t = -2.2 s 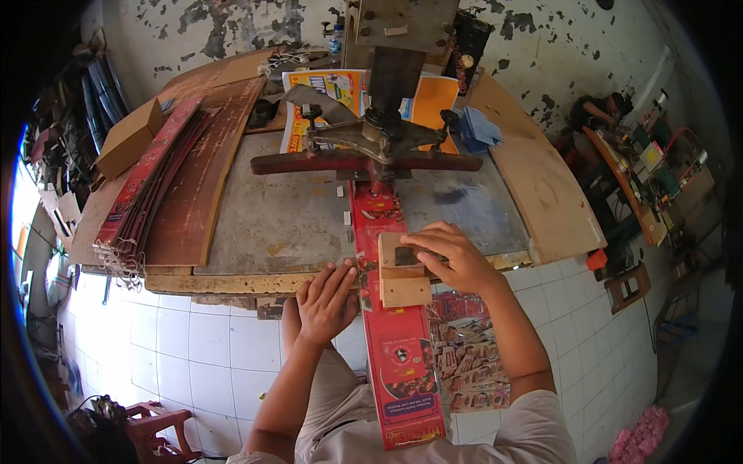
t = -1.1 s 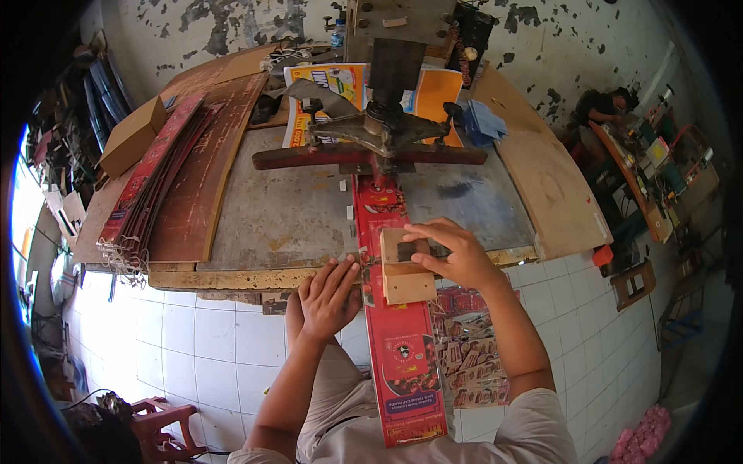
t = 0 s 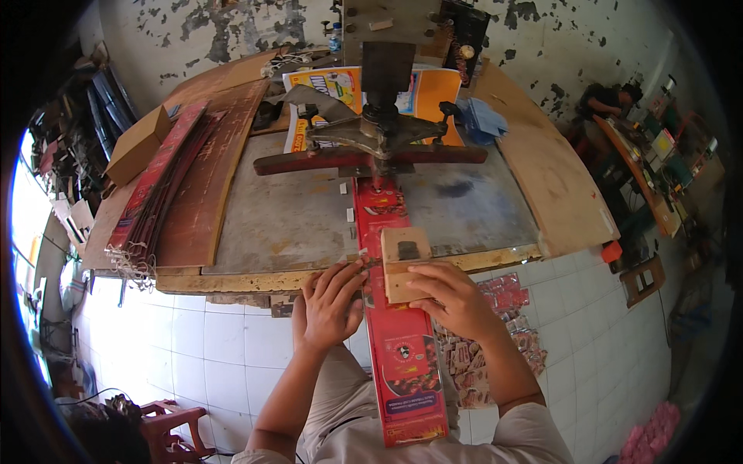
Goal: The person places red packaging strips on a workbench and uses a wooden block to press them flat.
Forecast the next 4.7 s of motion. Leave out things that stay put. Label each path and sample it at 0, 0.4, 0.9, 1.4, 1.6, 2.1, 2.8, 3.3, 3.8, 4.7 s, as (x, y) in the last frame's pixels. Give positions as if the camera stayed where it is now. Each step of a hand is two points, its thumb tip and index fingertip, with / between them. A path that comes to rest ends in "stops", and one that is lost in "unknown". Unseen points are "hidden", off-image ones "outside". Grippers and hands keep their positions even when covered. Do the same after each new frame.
wooden block with dark patch: (406, 266) (400, 255) (384, 216) (380, 200) (379, 201) (379, 201) (376, 202) (377, 202) (376, 202) (556, 210)
left hand: (358, 300)/(362, 273) (362, 291)/(365, 262) (361, 290)/(364, 262) (364, 291)/(367, 262) (365, 291)/(366, 262) (365, 293)/(368, 263) (338, 216)/(350, 197) (340, 214)/(353, 194) (336, 212)/(347, 190) (320, 292)/(310, 266)
right hand: (414, 307)/(411, 282) (411, 298)/(408, 272) (390, 249)/(387, 226) (382, 225)/(382, 204) (383, 226)/(382, 204) (384, 224)/(383, 201) (387, 223)/(384, 204) (388, 224)/(385, 203) (386, 222)/(383, 203) (554, 217)/(562, 208)

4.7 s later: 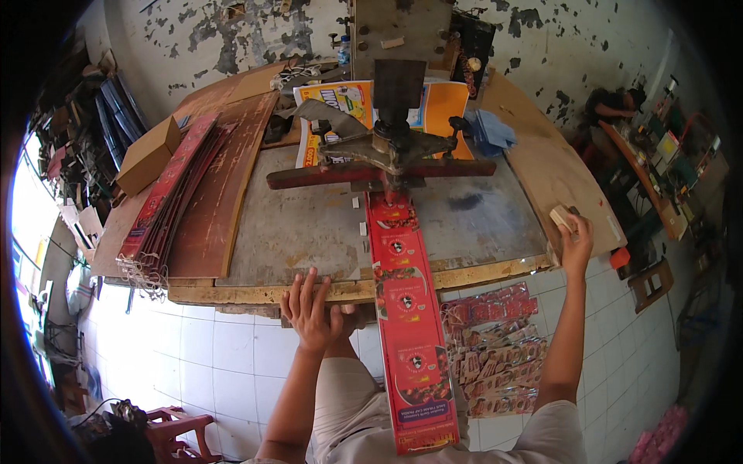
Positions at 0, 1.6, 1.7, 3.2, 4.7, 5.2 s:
red printed packaging strip: (407, 316) (407, 316) (407, 316) (402, 290) stops
left hand: (332, 304)/(323, 279) (332, 309)/(321, 286) (332, 309)/(322, 286) (377, 298)/(372, 266) stops
right hand: (562, 227)/(570, 217) (464, 298)/(478, 274) (464, 298)/(478, 274) (437, 287)/(441, 263) unknown

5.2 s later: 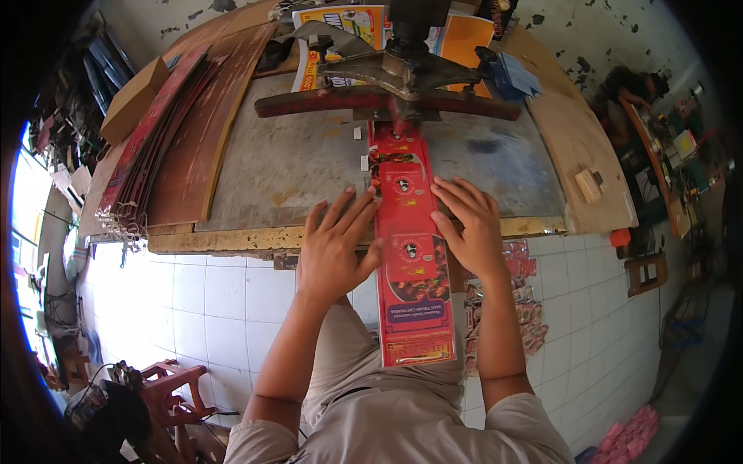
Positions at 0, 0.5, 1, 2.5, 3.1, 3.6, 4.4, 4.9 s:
wooden block with dark patch: (590, 184) (586, 183) (530, 173) (440, 226) stops
clear plastic sheet: hidden hidden hidden hidden hidden (522, 176) (509, 162) (441, 196)
left hand: (374, 240)/(374, 201) (375, 241)/(374, 204) (372, 242)/(369, 203) (372, 241)/(372, 203) (373, 241)/(373, 203) (372, 238)/(372, 203) (475, 181)/(474, 150) (411, 175)/(444, 155)
right hand: (432, 216)/(435, 189) (578, 186)/(585, 172) (520, 208)/(523, 188) (501, 196)/(516, 189) (569, 147)/(566, 141) (522, 173)/(520, 166) (535, 151)/(548, 135) (462, 201)/(451, 168)

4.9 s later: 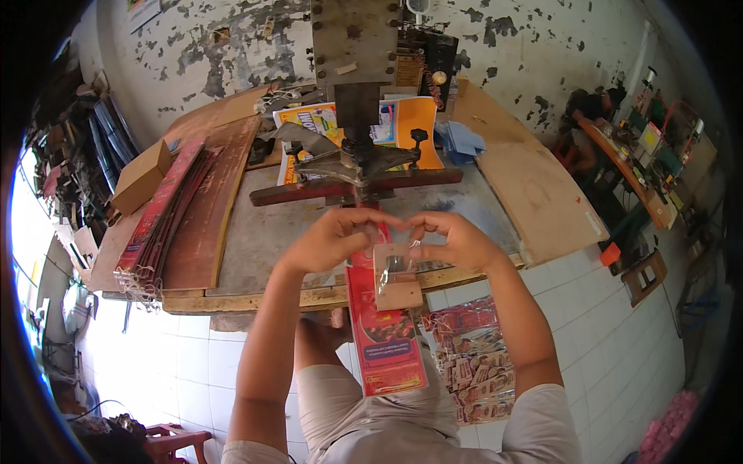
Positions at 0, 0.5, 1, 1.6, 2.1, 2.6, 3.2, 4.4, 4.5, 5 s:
wooden block with dark patch: (397, 276) (397, 276) (397, 276) (397, 276) (396, 280) (394, 279) (386, 273) (365, 228) stops
clear plastic sheet: (397, 255) (395, 254) (395, 272) (397, 269) (397, 268) (395, 267) (387, 258) hidden hidden hidden
left hand: (370, 243)/(394, 224) (358, 252)/(363, 246) (358, 283)/(363, 272) (370, 284)/(377, 273) (372, 285)/(377, 274) (352, 287)/(349, 265) (358, 294)/(354, 268) stops
right hand: (414, 257)/(404, 233) (432, 244)/(422, 239) (428, 275)/(421, 265) (420, 279)/(419, 267) (421, 278)/(421, 268) (406, 321)/(404, 298) (407, 315)/(402, 288) (372, 248)/(369, 230) stops

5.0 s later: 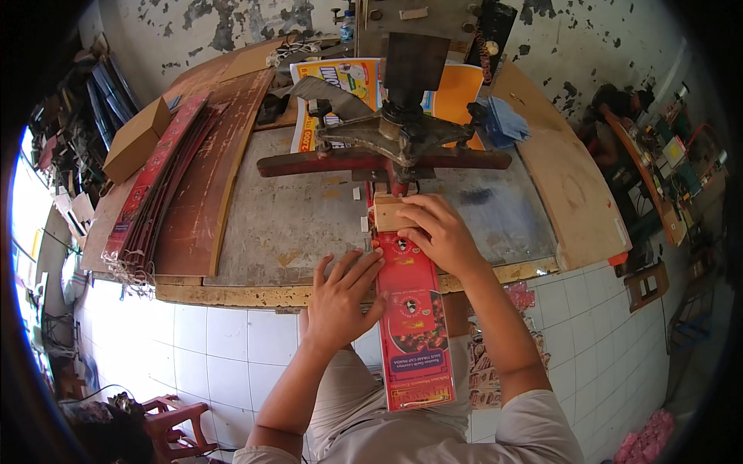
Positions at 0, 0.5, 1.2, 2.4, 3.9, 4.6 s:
wooden block with dark patch: (394, 212) (393, 210) (393, 210) (474, 260) (580, 224) (580, 224)
left hand: (380, 294)/(380, 262) (376, 293)/(377, 262) (372, 292)/(374, 260) (333, 309)/(319, 282) (354, 308)/(343, 290) (353, 308)/(344, 289)
right hand: (401, 235)/(402, 213) (433, 211)/(431, 202) (421, 221)/(421, 201) (471, 303)/(487, 291) (492, 281)/(489, 257) (490, 279)/(491, 257)

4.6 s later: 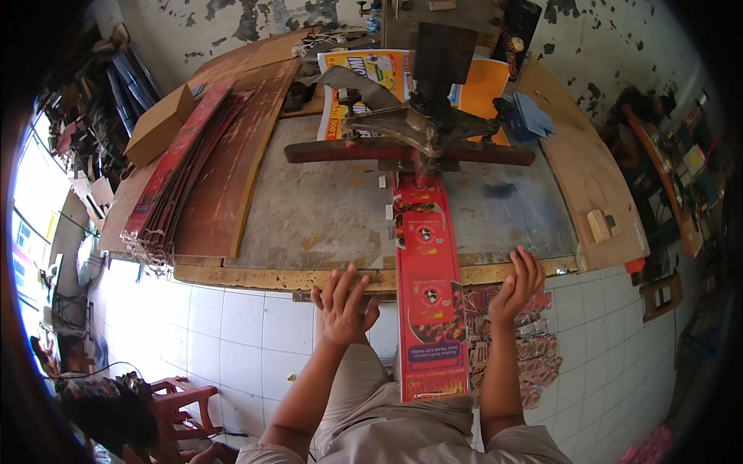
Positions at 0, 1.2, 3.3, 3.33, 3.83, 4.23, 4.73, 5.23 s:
red printed packaging strip: (430, 282) (427, 248) (427, 256) stops
wooden block with dark patch: (600, 225) (600, 225) (600, 225) (600, 225) (600, 225) (600, 225) (596, 222) (447, 262)
left hand: (372, 296)/(365, 276) (405, 271)/(403, 237) (398, 259)/(398, 223) (398, 259)/(397, 223) (397, 259)/(396, 224) (397, 258)/(396, 223) (382, 292)/(385, 266) (380, 292)/(382, 269)
right hand: (510, 275)/(512, 253) (441, 265)/(451, 223) (435, 253)/(448, 213) (435, 253)/(448, 213) (433, 253)/(447, 212) (441, 249)/(453, 212) (593, 221)/(599, 210) (445, 306)/(444, 281)

